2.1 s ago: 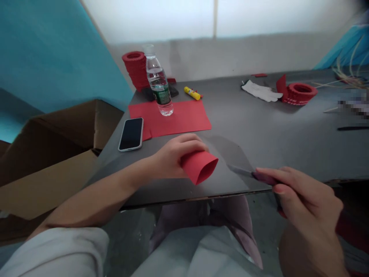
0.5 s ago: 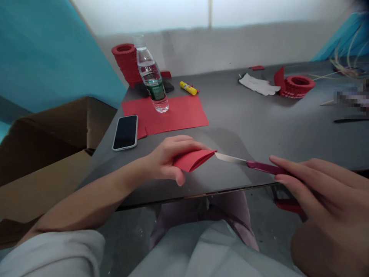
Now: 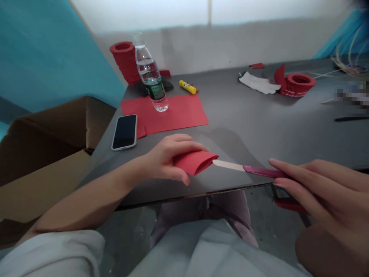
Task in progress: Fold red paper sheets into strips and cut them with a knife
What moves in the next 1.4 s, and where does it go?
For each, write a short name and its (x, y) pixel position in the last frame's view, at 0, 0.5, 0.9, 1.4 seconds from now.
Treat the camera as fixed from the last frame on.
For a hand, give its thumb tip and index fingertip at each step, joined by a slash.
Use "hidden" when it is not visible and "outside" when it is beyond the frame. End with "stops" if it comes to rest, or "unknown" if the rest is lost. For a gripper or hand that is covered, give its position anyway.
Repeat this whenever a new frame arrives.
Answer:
folded red paper strip: (191, 161) (186, 158) (190, 157) (185, 152)
pink-handled knife: (246, 165) (239, 166) (250, 171) (242, 178)
left hand: (193, 189)/(209, 152) (203, 184)/(206, 154) (203, 179)/(202, 148) (201, 172)/(189, 145)

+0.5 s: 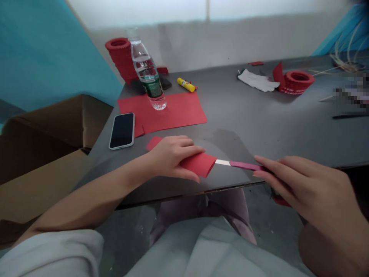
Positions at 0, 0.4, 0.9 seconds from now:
pink-handled knife: (238, 164) (248, 169) (240, 176)
left hand: (201, 183)/(204, 153) (201, 178)/(201, 147) (200, 171)/(186, 143)
right hand: (259, 174)/(256, 161) (273, 180)/(266, 171) (271, 187)/(265, 188)

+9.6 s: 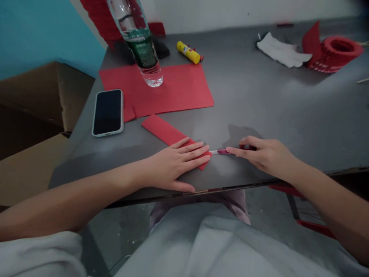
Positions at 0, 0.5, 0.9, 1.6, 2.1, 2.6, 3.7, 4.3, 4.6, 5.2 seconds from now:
folded red paper strip: (176, 140) (181, 141) (188, 140) (187, 140) (188, 140) (187, 140) (187, 141) (193, 147) stops
pink-handled knife: (222, 152) (222, 154) (229, 160) (215, 146) (218, 146) (212, 141) (208, 138) (210, 142) (213, 146) (209, 141)
left hand: (195, 193)/(213, 157) (195, 197)/(209, 161) (195, 197)/(213, 164) (194, 197)/(211, 159) (192, 185)/(204, 151) (191, 185)/(205, 152) (186, 176)/(202, 146) (188, 183)/(205, 152) (189, 177)/(205, 151) (189, 179)/(205, 152)
right hand: (248, 151)/(228, 151) (251, 158)/(230, 153) (261, 168)/(236, 160) (239, 149)/(221, 145) (242, 148)/(224, 145) (235, 142)/(218, 140) (230, 136)/(215, 136) (233, 143)/(217, 140) (239, 150)/(221, 145) (232, 143)/(216, 140)

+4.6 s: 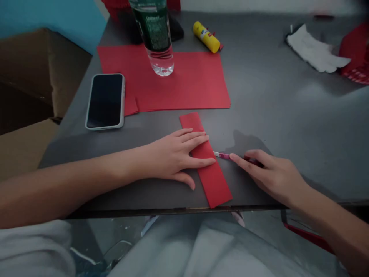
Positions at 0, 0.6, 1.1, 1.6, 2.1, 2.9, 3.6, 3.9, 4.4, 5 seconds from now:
pink-handled knife: (224, 155) (220, 149) (217, 144) (220, 143) (214, 136) (215, 132) (218, 135) (217, 131) (213, 127) (214, 128)
left hand: (195, 189)/(216, 161) (195, 191)/(216, 162) (192, 180)/(213, 154) (193, 180)/(213, 154) (192, 179)/(210, 145) (191, 171)/(207, 142) (190, 171)/(206, 141) unknown
right hand: (255, 165)/(233, 156) (248, 157)/(228, 149) (245, 151)/(225, 144) (246, 148)/(226, 142) (238, 142)/(220, 135) (239, 138)/(222, 132) (240, 141)/(223, 134) (240, 136)/(223, 130) (235, 131)/(219, 125) (237, 132)/(221, 127)

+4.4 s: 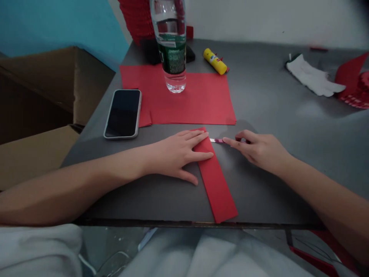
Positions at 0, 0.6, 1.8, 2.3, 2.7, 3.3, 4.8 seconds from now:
right hand: (240, 146)/(225, 140) (243, 147)/(227, 142) (240, 151)/(225, 142) (240, 149)/(225, 141) (240, 149)/(227, 140) (235, 164)/(221, 148) (235, 156)/(221, 141)

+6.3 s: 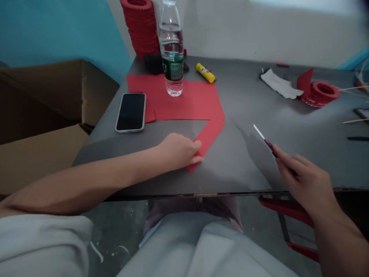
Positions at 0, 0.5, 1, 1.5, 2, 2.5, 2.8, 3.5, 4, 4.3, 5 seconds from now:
folded red paper strip: (205, 141) (206, 138) (210, 145) (209, 148) (218, 146) (222, 150) (223, 150) (209, 133) stops
pink-handled knife: (268, 142) (258, 148) (256, 131) (231, 153) (275, 137) (236, 120) (225, 122) (217, 99) (246, 173) (239, 176) (234, 173)
left hand: (201, 157)/(189, 149) (206, 158)/(212, 143) (211, 164)/(216, 148) (207, 178)/(216, 152) (222, 189)/(226, 154) (229, 191)/(231, 157) (230, 190)/(231, 157) (219, 168)/(215, 141) (212, 164)/(215, 139) (214, 164)/(215, 139) (212, 168)/(215, 140)
right hand: (279, 162)/(271, 146) (269, 168)/(263, 151) (254, 149)/(249, 142) (240, 165)/(233, 155) (259, 156)/(256, 156) (228, 130)/(227, 127) (218, 135)/(218, 135) (208, 114)/(212, 112) (268, 187)/(255, 173) (262, 194)/(250, 178) (262, 195)/(244, 176)

